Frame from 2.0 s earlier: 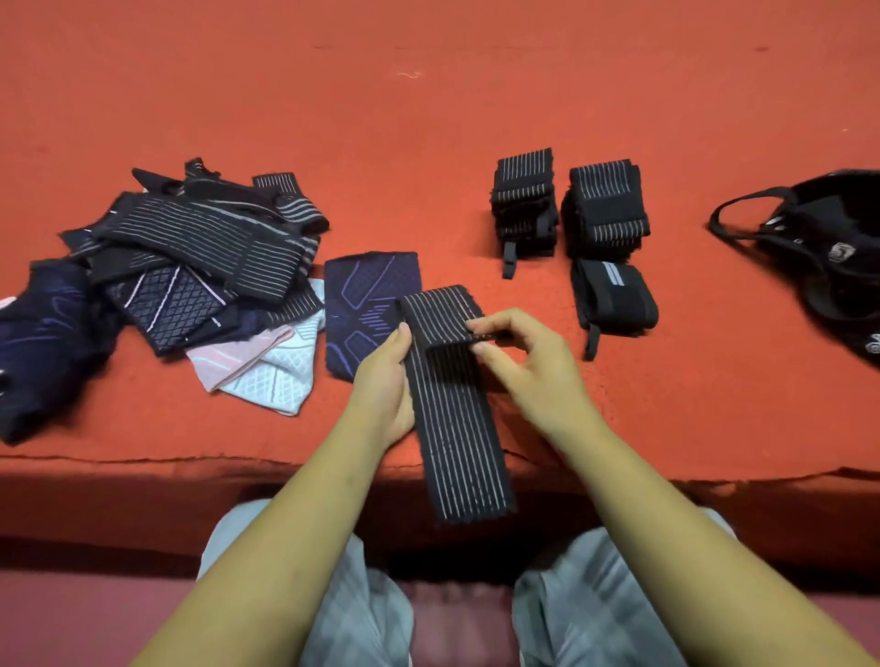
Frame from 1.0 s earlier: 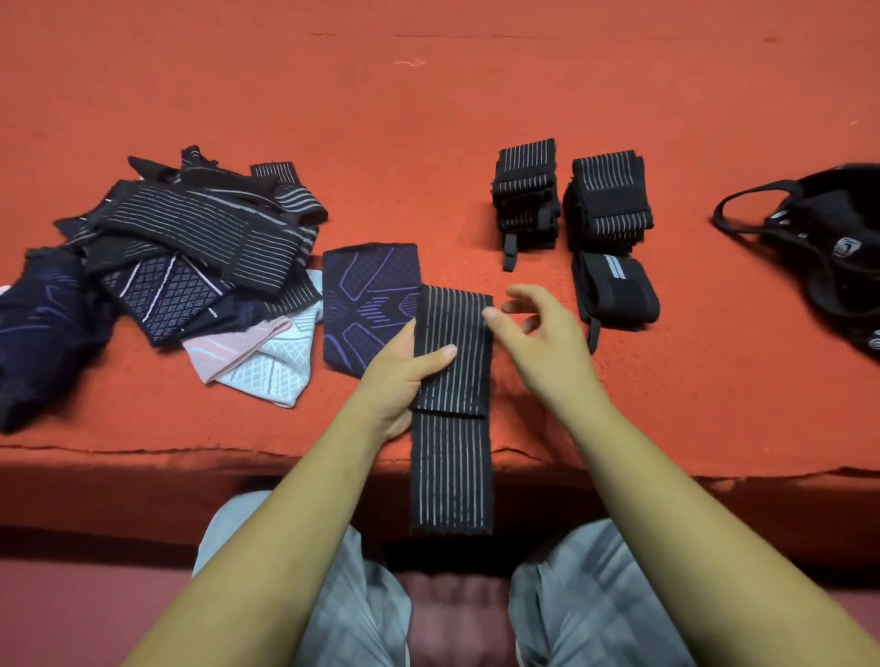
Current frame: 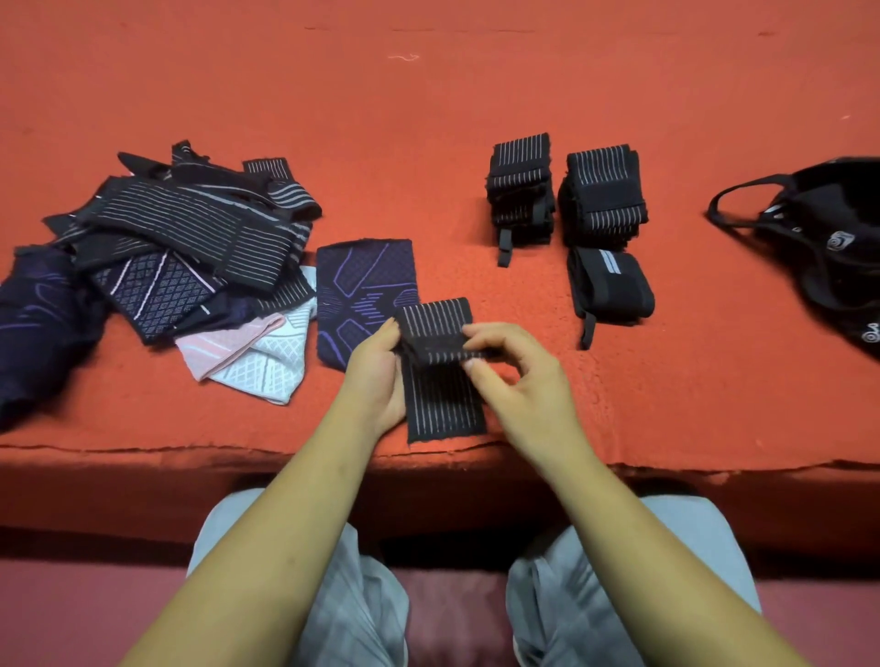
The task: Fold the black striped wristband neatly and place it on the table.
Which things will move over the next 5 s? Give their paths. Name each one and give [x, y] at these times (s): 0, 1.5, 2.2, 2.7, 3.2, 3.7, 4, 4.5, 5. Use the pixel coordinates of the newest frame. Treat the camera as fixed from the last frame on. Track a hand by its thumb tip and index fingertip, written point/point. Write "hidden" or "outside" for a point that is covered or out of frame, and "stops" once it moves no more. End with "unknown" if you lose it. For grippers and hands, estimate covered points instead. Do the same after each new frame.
black wristband with thin white stripes: [441, 369] [511, 318] [612, 271] stops
black wristband with thin white stripes: [190, 227] [190, 227] [190, 227] [190, 227] [190, 227] [190, 227] [205, 236] [219, 234] [277, 291]
left hand: [410, 319]/[445, 322] [484, 272]/[490, 271] [577, 257]/[573, 236] [573, 251]/[565, 251] [342, 272]/[350, 264] [243, 320]/[231, 311] [240, 319]/[231, 310] [228, 307]/[234, 313] [239, 271]/[249, 282]
right hand: [473, 363]/[466, 349] [535, 333]/[531, 339] [632, 293]/[644, 293] [646, 297]/[641, 290] [488, 266]/[478, 259] [281, 255]/[310, 260] [277, 249]/[298, 249] [300, 222]/[302, 218] [354, 334]/[370, 310]

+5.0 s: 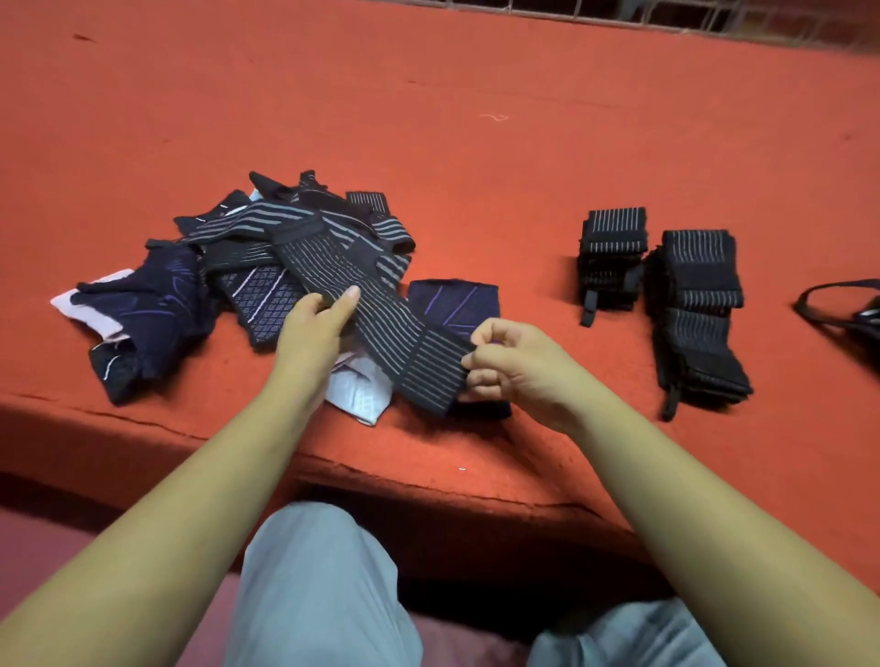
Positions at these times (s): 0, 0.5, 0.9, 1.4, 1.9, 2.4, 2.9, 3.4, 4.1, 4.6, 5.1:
black wristband with thin white stripes: [371, 314] [475, 374] [506, 406] [509, 388] [524, 389] [556, 356] [534, 366] [506, 420] [524, 421] [533, 367] [522, 389]
left hand: [356, 293]/[359, 304] [477, 372]/[481, 340] [504, 452]/[509, 433] [517, 380]/[535, 360] [534, 413]/[554, 376] [577, 400]/[571, 417] [530, 415]/[557, 410] [482, 358]/[524, 378] [542, 415]/[551, 388] [497, 349]/[533, 373] [515, 378]/[534, 370]
right hand: [457, 369]/[477, 350] [526, 317]/[497, 334] [563, 333]/[564, 334] [563, 311]/[534, 333] [560, 330]/[575, 329] [616, 267]/[627, 261] [621, 250]/[616, 244] [531, 392]/[527, 382] [559, 355]/[562, 360] [587, 313]/[597, 305] [546, 433]/[540, 401]

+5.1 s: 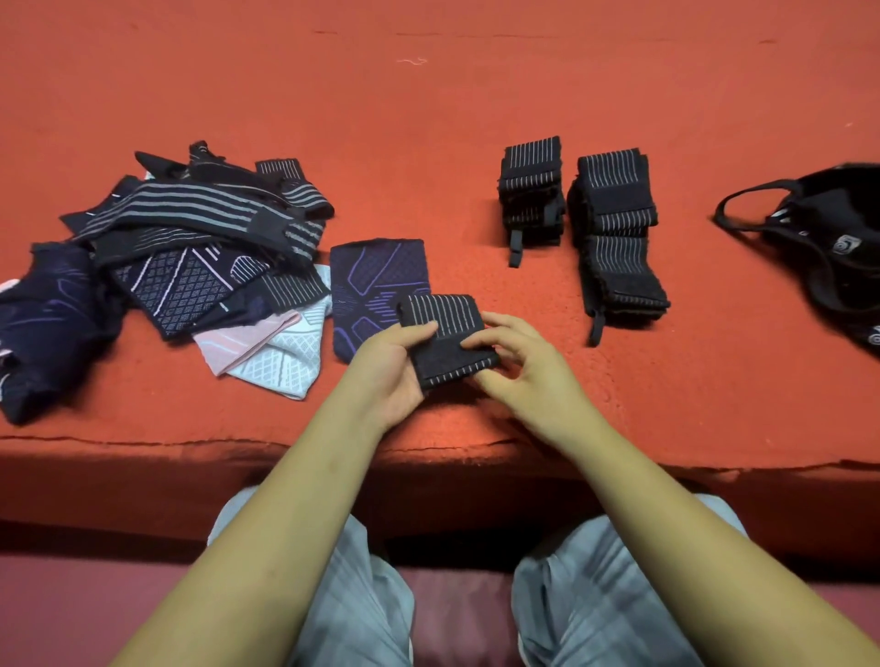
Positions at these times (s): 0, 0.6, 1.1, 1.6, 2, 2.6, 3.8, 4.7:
black wristband with thin white stripes: [445, 338] [543, 314] [643, 257] [630, 269] [627, 262] stops
black wristband with wide grey stripes: [197, 210] [197, 210] [197, 210] [197, 210] [197, 210] [197, 210] [289, 251] [403, 330]
left hand: [439, 329]/[459, 318] [524, 335]/[531, 309] [604, 288]/[603, 287] [601, 295]/[589, 286] [534, 273]/[534, 264] [224, 306]/[188, 274] [285, 257]/[262, 215] [458, 226]/[429, 230]
right hand: [473, 377]/[460, 347] [545, 273]/[551, 294] [643, 222]/[649, 226] [635, 245]/[645, 247] [636, 218]/[632, 206] [327, 263]/[347, 250] [400, 256]/[398, 243] [466, 229]/[462, 198]

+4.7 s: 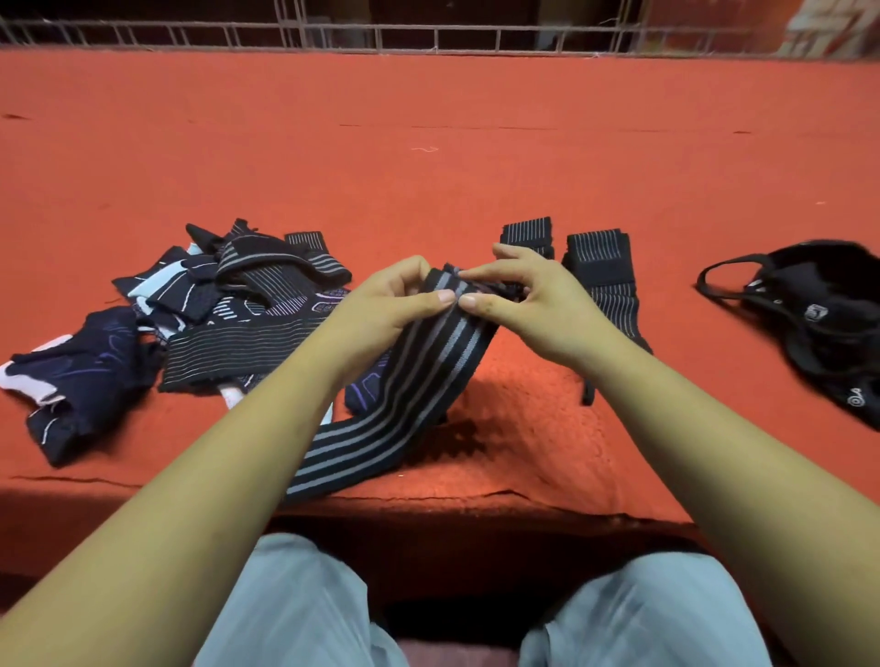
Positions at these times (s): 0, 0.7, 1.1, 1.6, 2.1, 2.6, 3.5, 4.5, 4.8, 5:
black wristband with wide grey stripes: [408, 385] [427, 382] [461, 390] [447, 446] [443, 465] [446, 457] [453, 471] [450, 426] [447, 456] [445, 449]
left hand: [456, 296]/[431, 300] [450, 357]/[467, 342] [453, 345]/[504, 371] [386, 348]/[453, 359] [393, 350]/[464, 383] [394, 355]/[469, 381] [466, 406]/[479, 396] [444, 378]/[466, 387] [399, 362]/[450, 375] [422, 360]/[464, 382]
right hand: [463, 299]/[460, 273] [550, 256]/[544, 255] [548, 200]/[541, 206] [453, 379]/[450, 374] [444, 431]/[436, 426] [480, 382]/[468, 372] [472, 363]/[494, 335] [468, 319]/[469, 304] [459, 422]/[439, 399] [466, 443]/[442, 428]

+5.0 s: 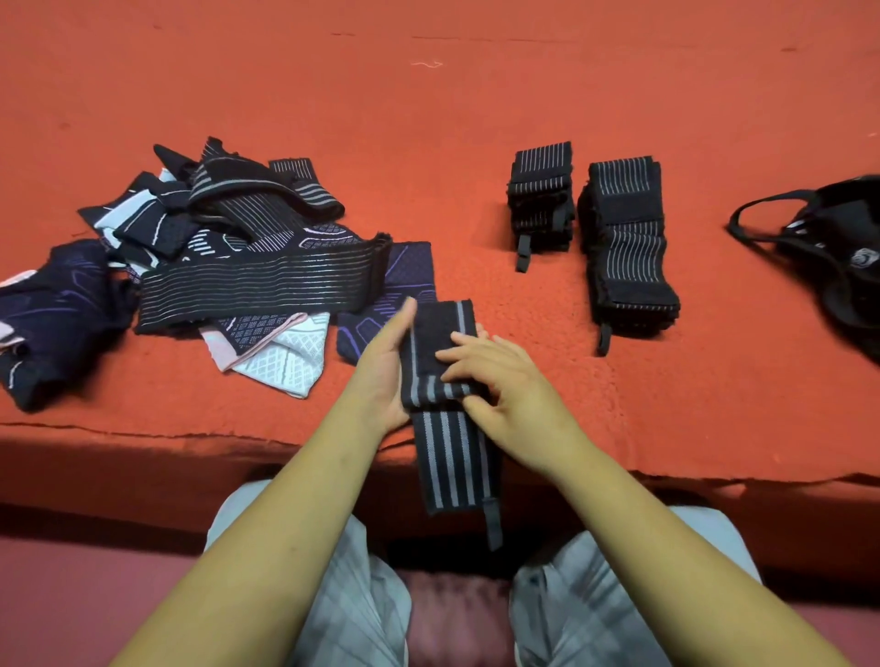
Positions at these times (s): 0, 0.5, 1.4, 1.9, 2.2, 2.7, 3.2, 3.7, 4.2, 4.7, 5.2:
black wristband with wide grey stripes: [445, 399] [457, 412] [449, 354] [451, 343] [456, 333] [622, 240] [641, 268] [629, 273] [651, 263] stops
black wristband with thin white stripes: [261, 283] [261, 283] [261, 283] [261, 283] [261, 283] [261, 283] [261, 283] [261, 283] [261, 283] [255, 289] [306, 234]
left hand: [422, 305]/[468, 329] [466, 358]/[470, 330] [437, 323]/[467, 317] [446, 330]/[460, 318] [449, 321]/[458, 308] [610, 266]/[575, 241] [628, 284]/[606, 239] [619, 281]/[598, 242] [380, 279]/[378, 261] [323, 271]/[313, 251] [343, 173]/[340, 162]
right hand: [469, 396]/[443, 380] [458, 344]/[469, 331] [487, 334]/[462, 303] [461, 374]/[467, 352] [473, 346]/[477, 324] [641, 251]/[664, 255] [658, 293]/[660, 261] [653, 285]/[643, 271] [488, 287]/[483, 259] [353, 297]/[385, 274] [402, 197]/[361, 249]

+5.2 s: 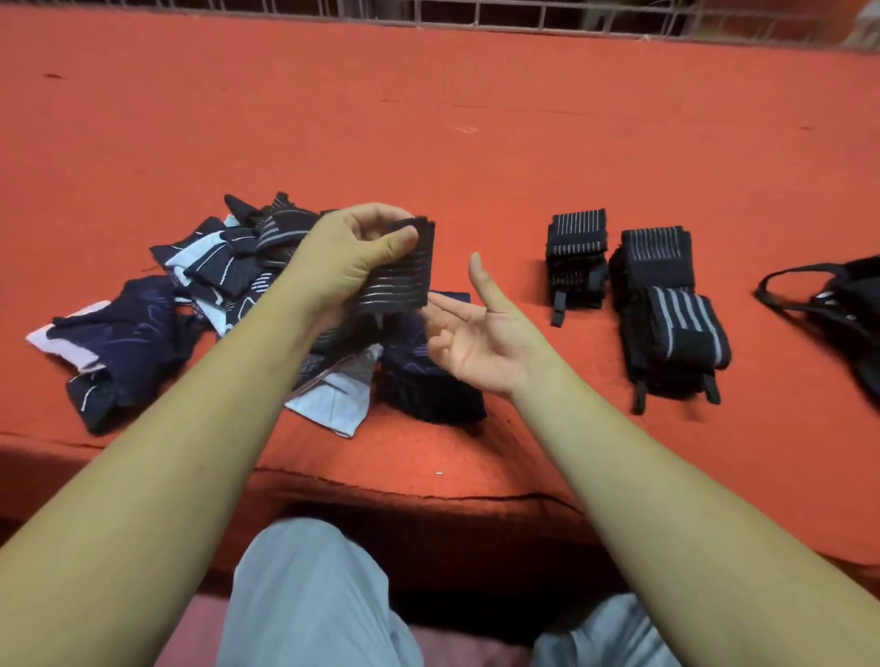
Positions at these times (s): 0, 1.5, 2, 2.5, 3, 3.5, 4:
black wristband with thin white stripes: [371, 286] [507, 368] [496, 357] [477, 395] [478, 419] stops
left hand: [416, 238]/[413, 228] [506, 380]/[516, 368] [490, 370]/[483, 368] [467, 368]/[487, 351] [466, 373]/[488, 352] [473, 363]/[487, 351] [482, 378]/[492, 353]
right hand: [463, 259]/[416, 301] [589, 228]/[592, 230] [557, 261]/[559, 261] [520, 355]/[516, 340] [519, 365]/[512, 352] [508, 365]/[502, 364] [507, 325]/[522, 347]

